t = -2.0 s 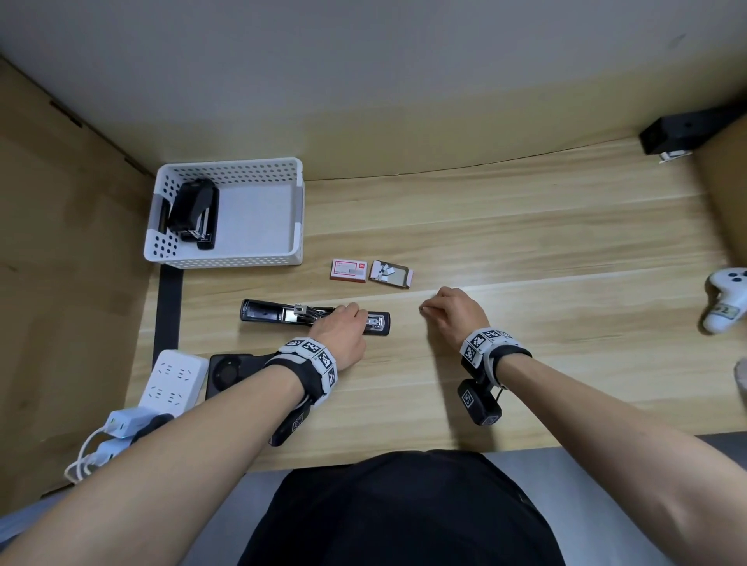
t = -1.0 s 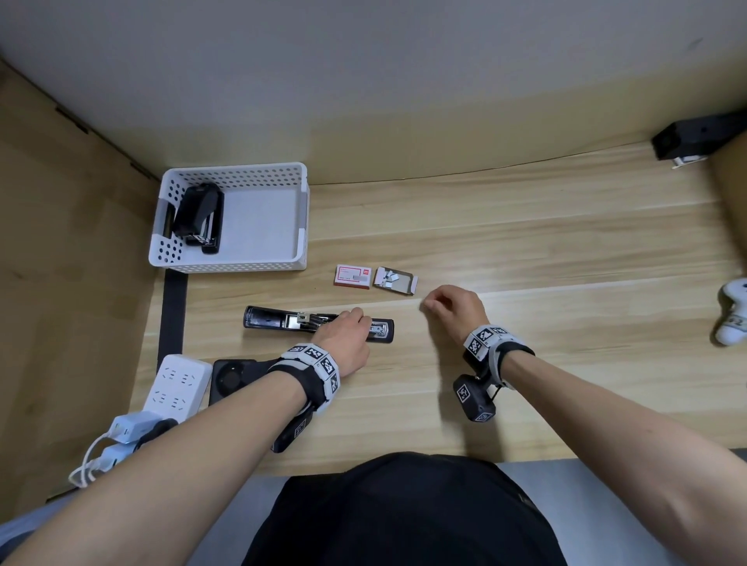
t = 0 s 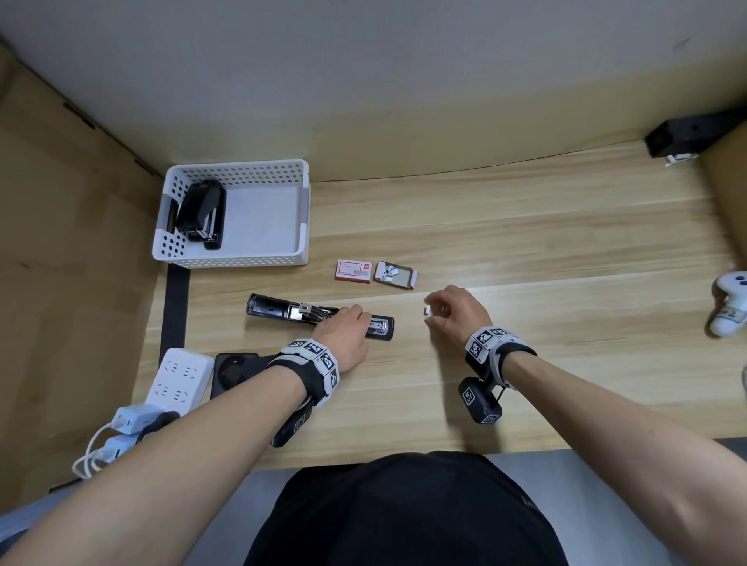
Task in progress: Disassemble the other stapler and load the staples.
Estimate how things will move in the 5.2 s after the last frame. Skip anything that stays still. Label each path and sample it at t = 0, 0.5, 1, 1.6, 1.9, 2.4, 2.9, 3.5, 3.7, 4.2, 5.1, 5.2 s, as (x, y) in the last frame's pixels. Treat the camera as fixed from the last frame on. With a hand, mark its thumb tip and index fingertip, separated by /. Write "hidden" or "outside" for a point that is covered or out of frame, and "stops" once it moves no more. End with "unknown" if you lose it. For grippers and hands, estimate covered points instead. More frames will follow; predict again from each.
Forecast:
short silver staple strip: (427, 310) (419, 319) (417, 314) (416, 316) (415, 317) (414, 318) (397, 313) (370, 313) (368, 314) (369, 314) (364, 318) (363, 319)
left hand: (360, 337)/(363, 323) (359, 338)/(363, 324) (360, 334)/(364, 323) (351, 340)/(358, 321) (338, 358)/(349, 330) (334, 362)/(348, 344) (339, 363)/(347, 347) (350, 359)/(353, 342) (353, 357)/(354, 341) (353, 356)/(354, 341) (350, 355)/(355, 336) (349, 355)/(355, 335)
right hand: (428, 319)/(427, 306) (421, 316)/(427, 321) (418, 311)/(427, 315) (413, 313)/(415, 315) (407, 328)/(407, 315) (416, 323)/(416, 319) (401, 317)/(402, 314) (374, 317)/(375, 311) (372, 319)/(374, 314) (373, 321)/(377, 313) (368, 319)/(376, 324) (368, 318)/(376, 324)

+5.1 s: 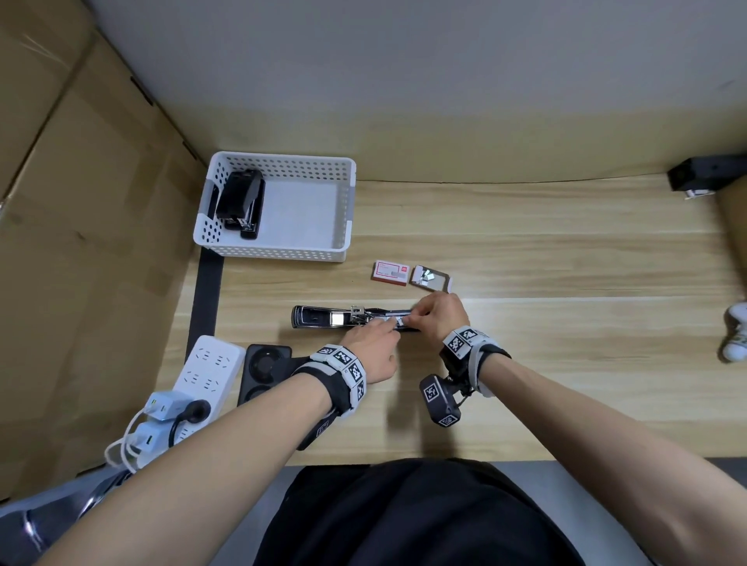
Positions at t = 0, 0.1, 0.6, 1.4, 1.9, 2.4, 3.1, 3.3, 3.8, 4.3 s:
short silver staple strip: hidden hidden hidden hidden hidden hidden (469, 345) (470, 345) (460, 335) (458, 332)
left hand: (391, 354)/(393, 337) (390, 354)/(393, 335) (388, 355)/(389, 341) (380, 358)/(387, 348) (384, 360)/(394, 349) (393, 359)/(403, 350) (430, 351)/(437, 346) (429, 351)/(436, 347) (421, 355)/(429, 350) (418, 353)/(426, 347)
right hand: (405, 320)/(414, 326) (405, 320)/(414, 326) (403, 323)/(406, 326) (403, 319)/(402, 318) (407, 321)/(407, 319) (432, 323)/(430, 326) (474, 343)/(477, 336) (468, 358)/(470, 337) (465, 336)/(460, 336) (459, 336)/(458, 327)

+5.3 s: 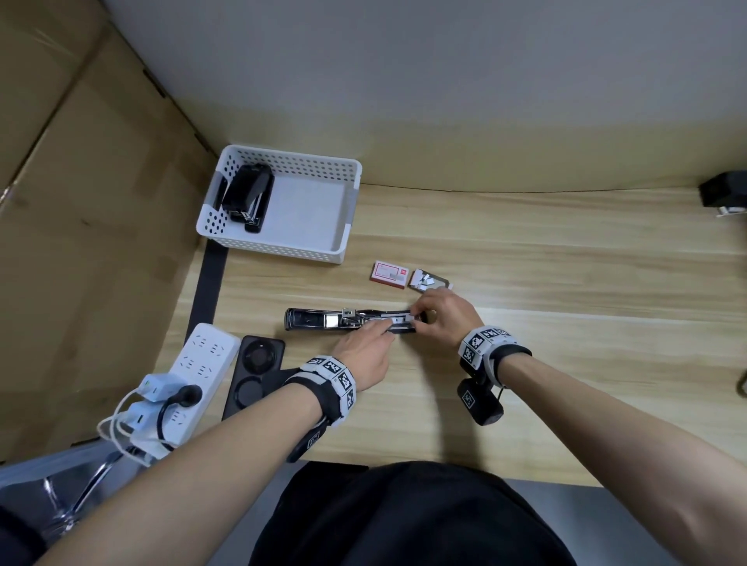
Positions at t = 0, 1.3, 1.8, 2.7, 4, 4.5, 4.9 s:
short silver staple strip: hidden hidden hidden hidden (423, 279) (426, 277) (460, 299)
left hand: (382, 352)/(387, 340) (382, 345)/(385, 342) (382, 345)/(384, 342) (391, 354)/(397, 336) (412, 308)/(417, 285) (408, 314)/(412, 296) (425, 321)/(431, 314)
right hand: (414, 324)/(415, 319) (416, 324)/(414, 319) (418, 326)/(415, 313) (426, 323)/(422, 315) (432, 288)/(434, 284) (428, 283)/(434, 284) (464, 301)/(466, 304)

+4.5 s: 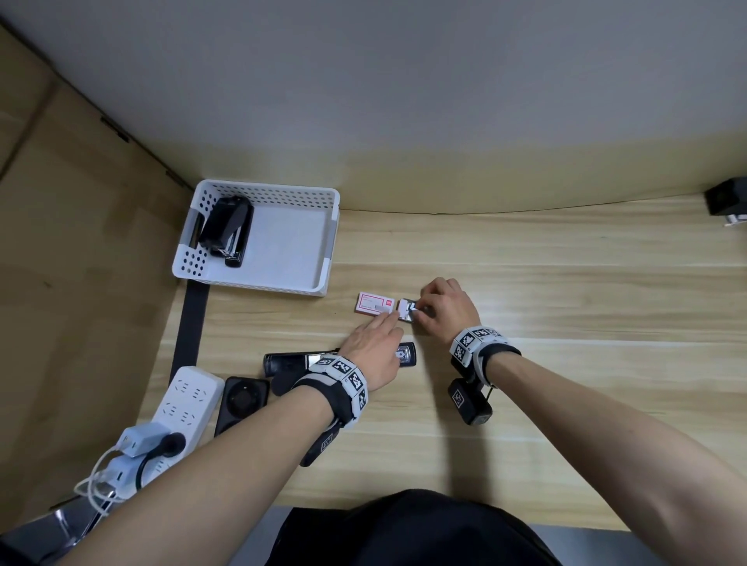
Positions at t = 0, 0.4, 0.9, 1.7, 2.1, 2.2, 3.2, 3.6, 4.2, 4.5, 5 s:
short silver staple strip: (412, 308) (448, 332) (466, 371) (434, 354) (393, 352) (393, 351) (389, 354) (392, 354) hidden hidden hidden
left hand: (392, 352)/(398, 331) (409, 360)/(417, 350) (426, 397)/(437, 386) (372, 394)/(378, 370) (367, 404)/(375, 378) (369, 404)/(375, 378) (370, 396)/(376, 376) (371, 396)/(377, 374) (372, 396)/(377, 374) (372, 390)/(376, 376) (396, 356)/(400, 344)
right hand: (415, 315)/(421, 314) (452, 334)/(454, 337) (468, 369)/(468, 370) (439, 362)/(436, 362) (398, 354)/(398, 352) (397, 354)/(397, 351) (394, 355)/(394, 353) (396, 359)/(397, 349) (412, 370)/(393, 354) (416, 355)/(406, 345) (416, 313)/(417, 311)

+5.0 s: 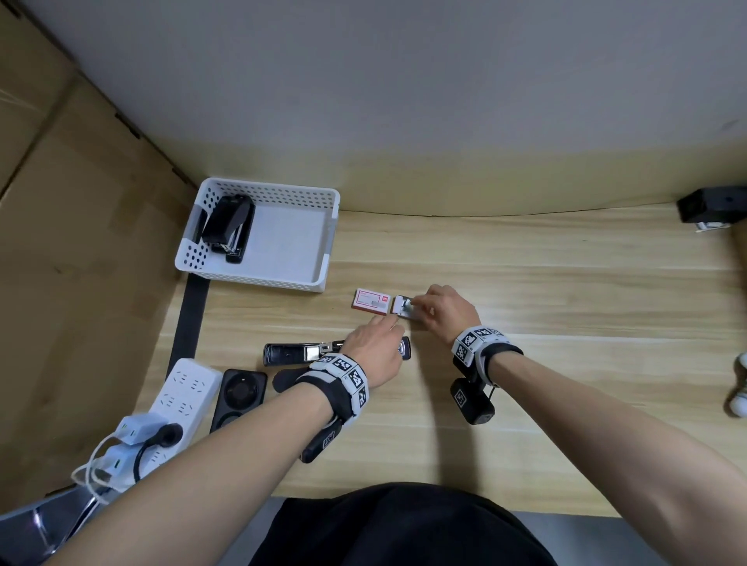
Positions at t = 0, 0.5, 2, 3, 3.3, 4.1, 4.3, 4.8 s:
short silver staple strip: (404, 306) (406, 303) (425, 355) (421, 344) (417, 337) hidden hidden hidden
left hand: (392, 347)/(395, 337) (394, 335)/(397, 322) (368, 383)/(374, 371) stops
right hand: (411, 308)/(412, 306) (412, 307)/(407, 302) (430, 360)/(426, 359) (424, 349)/(423, 348) (421, 346)/(419, 345) (418, 336)/(417, 339) (419, 335)/(422, 341) (427, 338)/(422, 341)

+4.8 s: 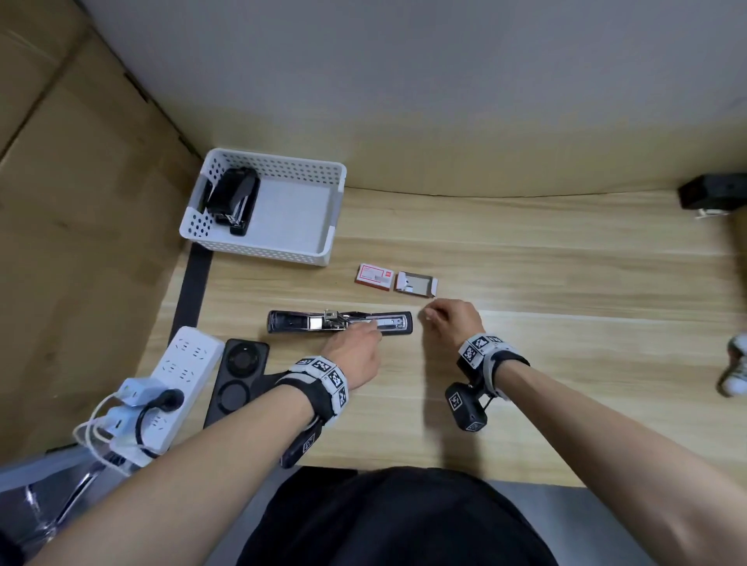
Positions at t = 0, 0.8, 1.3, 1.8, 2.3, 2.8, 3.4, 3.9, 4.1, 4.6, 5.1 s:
short silver staple strip: hidden (433, 326) (399, 320) (395, 320) (394, 322) (391, 318) (388, 320) hidden hidden hidden hidden
right hand: (429, 312)/(425, 316) (434, 331)/(435, 328) (401, 325)/(401, 320) (398, 323)/(399, 319) (398, 326)/(397, 323) (404, 320)/(390, 320) (401, 317)/(388, 320) (406, 313)/(403, 316) (425, 314)/(416, 310) (444, 330)/(442, 330) (435, 330)/(437, 325)

